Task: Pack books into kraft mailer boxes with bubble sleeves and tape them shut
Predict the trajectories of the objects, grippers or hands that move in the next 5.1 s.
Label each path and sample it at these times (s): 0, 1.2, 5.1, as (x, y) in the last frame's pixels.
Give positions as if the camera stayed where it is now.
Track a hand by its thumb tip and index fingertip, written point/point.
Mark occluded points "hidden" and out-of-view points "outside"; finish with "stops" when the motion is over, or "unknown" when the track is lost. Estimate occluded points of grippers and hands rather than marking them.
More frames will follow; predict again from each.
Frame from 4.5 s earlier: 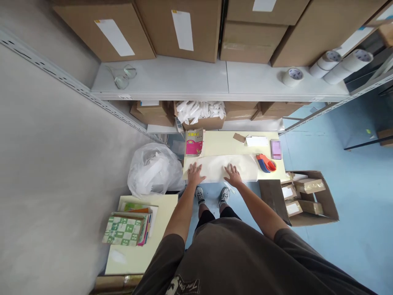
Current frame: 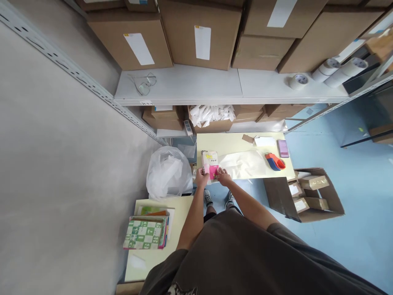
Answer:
pink-covered book: (210, 165) (226, 162) hidden
left hand: (207, 174)/(204, 169) (226, 170)/(221, 165) unknown
right hand: (218, 178)/(215, 169) (233, 164)/(234, 164) (213, 152)/(216, 145)

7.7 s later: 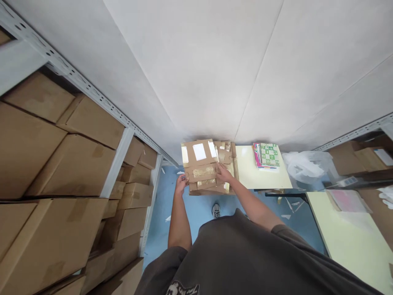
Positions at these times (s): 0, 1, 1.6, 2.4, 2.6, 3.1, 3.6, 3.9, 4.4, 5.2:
kraft mailer box with white labels: (200, 161) (193, 156) (245, 152) outside outside outside (375, 239) outside outside outside
left hand: (190, 177)/(186, 175) (179, 176)/(176, 174) (221, 159)/(218, 150) (356, 200)/(353, 192) (369, 202)/(364, 197) (380, 211)/(377, 206) (354, 226)/(349, 220) (392, 237)/(380, 220) outside outside
right hand: (217, 175)/(216, 162) (213, 166)/(216, 156) (260, 171)/(260, 161) outside outside outside (333, 246)/(349, 244) (379, 274)/(376, 266) outside/(391, 279) outside

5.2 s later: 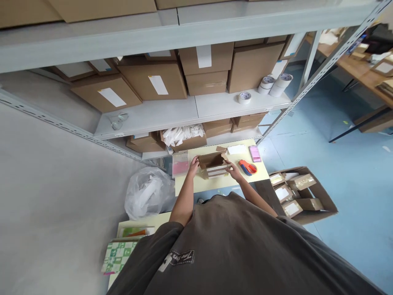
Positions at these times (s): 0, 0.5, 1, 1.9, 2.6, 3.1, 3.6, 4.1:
kraft mailer box with white labels: (214, 164) (213, 166) (214, 169) (215, 169) (216, 168) (216, 168) stops
orange and blue tape dispenser: (247, 167) (247, 167) (247, 167) (247, 167) (246, 166) (244, 167) (236, 159) (222, 164)
left hand: (201, 161)/(201, 155) (204, 161)/(201, 157) (205, 167)/(204, 161) (208, 166)/(202, 160) (208, 162)/(202, 160) stops

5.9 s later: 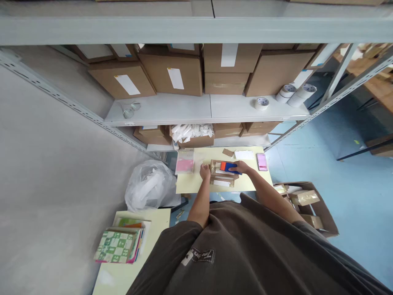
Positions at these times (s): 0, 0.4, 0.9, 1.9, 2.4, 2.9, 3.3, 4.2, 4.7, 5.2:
kraft mailer box with white labels: (222, 174) (225, 173) (226, 172) (226, 172) (226, 163) (224, 166) (227, 162) (229, 165) (228, 164) (222, 164)
orange and blue tape dispenser: (228, 167) (235, 167) (253, 172) (257, 175) stops
left hand: (210, 163)/(208, 163) (216, 162)/(213, 161) (216, 162)/(213, 161) (216, 162)/(214, 161) (214, 163)/(209, 157) (215, 169)/(211, 162) (217, 175)/(213, 166) (223, 178)/(220, 169) (221, 174)/(221, 173) (218, 174)/(217, 173)
right hand: (229, 169)/(232, 169) (234, 169)/(239, 168) (249, 173)/(254, 171) (234, 168)/(236, 165) (240, 164)/(241, 160) (235, 172)/(235, 167) (240, 178)/(239, 164) (236, 175)/(238, 158) (235, 175)/(233, 156) (231, 173)/(229, 157)

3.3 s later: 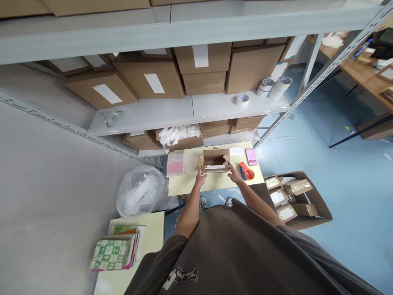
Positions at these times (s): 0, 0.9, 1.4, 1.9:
left hand: (206, 175)/(202, 167) (213, 178)/(209, 168) (211, 174)/(210, 172) (207, 173)/(207, 172)
right hand: (229, 176)/(228, 162) (225, 173)/(226, 156) (224, 173)/(222, 154) (220, 172)/(217, 156)

